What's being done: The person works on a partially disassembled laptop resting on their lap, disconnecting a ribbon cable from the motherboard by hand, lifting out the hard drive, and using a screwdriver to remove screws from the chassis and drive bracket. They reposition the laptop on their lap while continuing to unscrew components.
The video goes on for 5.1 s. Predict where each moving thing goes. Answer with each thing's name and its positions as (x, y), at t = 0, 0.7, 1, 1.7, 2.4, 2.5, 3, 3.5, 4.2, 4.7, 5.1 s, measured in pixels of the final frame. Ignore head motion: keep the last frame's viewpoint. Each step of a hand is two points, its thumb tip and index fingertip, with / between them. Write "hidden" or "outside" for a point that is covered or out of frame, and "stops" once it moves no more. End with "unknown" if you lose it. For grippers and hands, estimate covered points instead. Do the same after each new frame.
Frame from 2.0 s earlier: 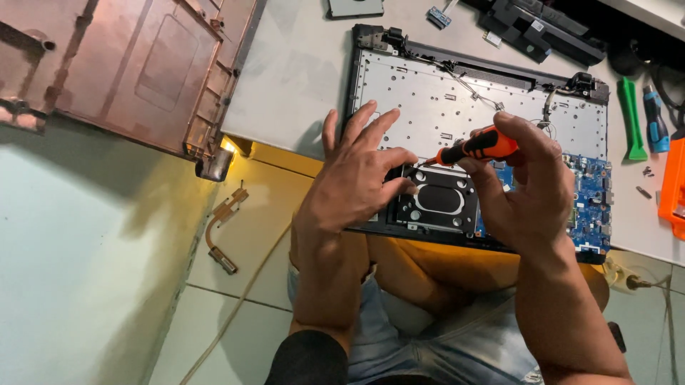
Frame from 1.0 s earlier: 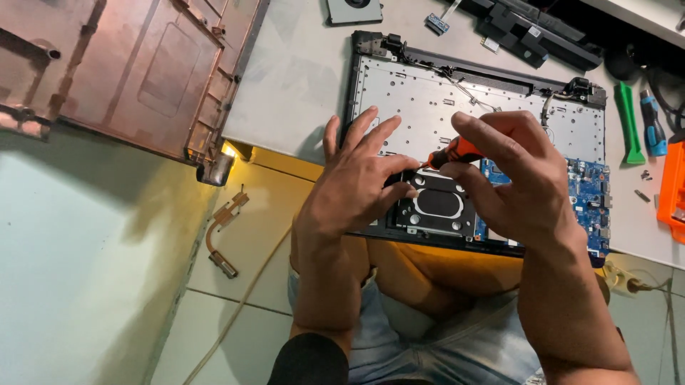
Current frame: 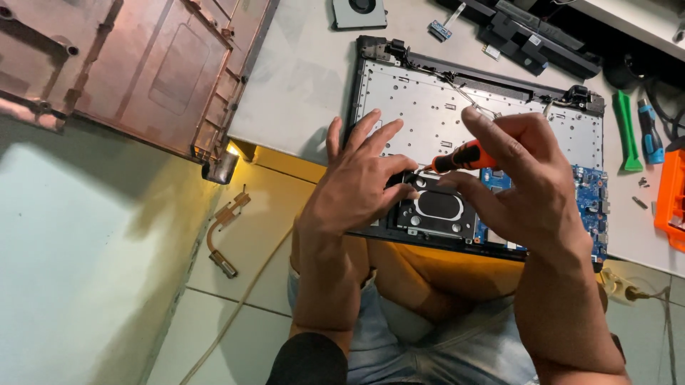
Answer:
orange and black screwdriver: (467, 156) (465, 161) (467, 158) (466, 163) (469, 159) (466, 159) (463, 158) (464, 166) (467, 162) (470, 160) (535, 168)
right hand: (447, 177)/(473, 119) (443, 181)/(469, 120) (439, 178)/(476, 115) (446, 175)/(472, 128) (462, 171)/(485, 116) (450, 175)/(481, 121) (451, 174)/(475, 123) (451, 178)/(477, 124) (454, 176)/(484, 112) (452, 176)/(482, 112) (528, 175)/(573, 148)

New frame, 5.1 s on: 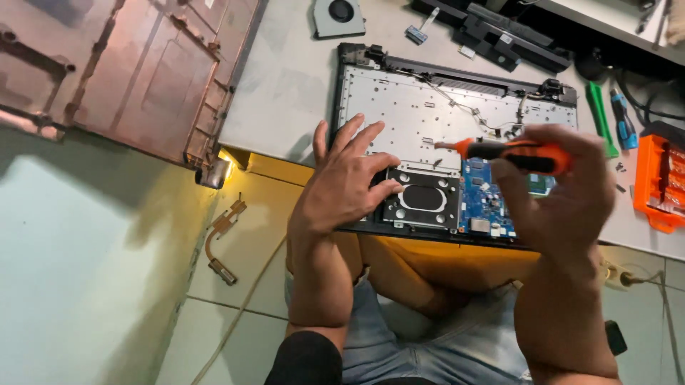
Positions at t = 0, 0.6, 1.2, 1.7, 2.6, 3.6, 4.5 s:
orange and black screwdriver: (505, 154) outside (678, 202) (674, 191) (642, 213) (630, 217) (634, 217)
left hand: (403, 191)/(397, 171) (410, 233)/(407, 179) outside (495, 250)/(492, 211) (444, 239)/(437, 192) (455, 237)/(463, 224) (442, 255)/(423, 198)
right hand: (499, 162)/(537, 133) outside (657, 210)/(667, 200) (659, 208)/(658, 192) (634, 220)/(641, 198) (636, 219)/(636, 192) (634, 223)/(639, 198)

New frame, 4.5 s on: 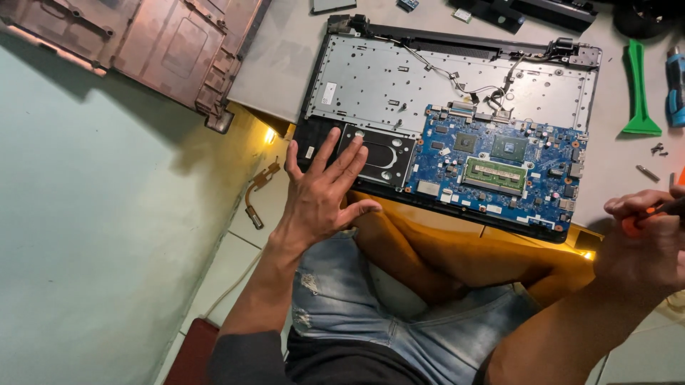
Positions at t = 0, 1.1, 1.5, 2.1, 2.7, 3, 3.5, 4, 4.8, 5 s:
orange and black screwdriver: (659, 212) (659, 209) (655, 209) (664, 208) (669, 207) (677, 205) outside outside (677, 203) (670, 204)
left hand: (382, 208)/(367, 150) (348, 43)/(352, 12) (348, 35)/(363, 16) (349, 37)/(369, 24) (357, 44)/(371, 15) (405, 110)/(405, 105) (437, 204)/(439, 201) (509, 326)/(520, 293) (499, 329)/(503, 310) (502, 335)/(508, 303)
right hand: (656, 219)/(672, 189) (650, 213)/(668, 188) (644, 216)/(663, 190) (642, 218)/(663, 191) (651, 216)/(665, 190) (659, 217)/(673, 192) (657, 210)/(679, 194) (651, 213)/outside (647, 211)/(671, 199) (641, 208)/(663, 201)

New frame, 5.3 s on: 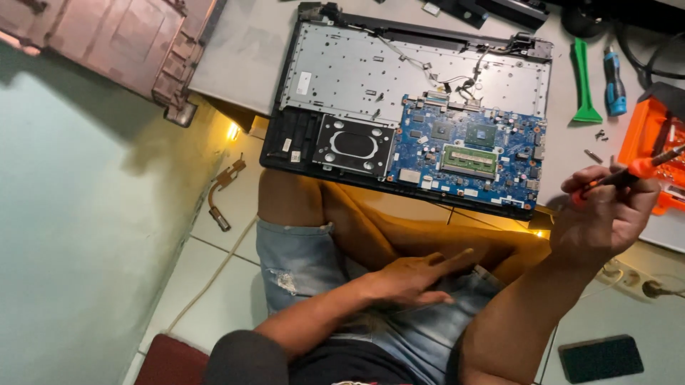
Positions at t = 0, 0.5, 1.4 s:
orange and black screwdriver: (624, 176) (582, 206) (570, 253)
opened laptop chassis with blue motherboard: (411, 107) (411, 110) (406, 174)
left hand: (452, 299)/(469, 251) (229, 136)/(265, 134) (294, 239)/(307, 226)
right hand: (602, 183)/(621, 176) (547, 198)/(556, 206) (549, 240)/(562, 228)

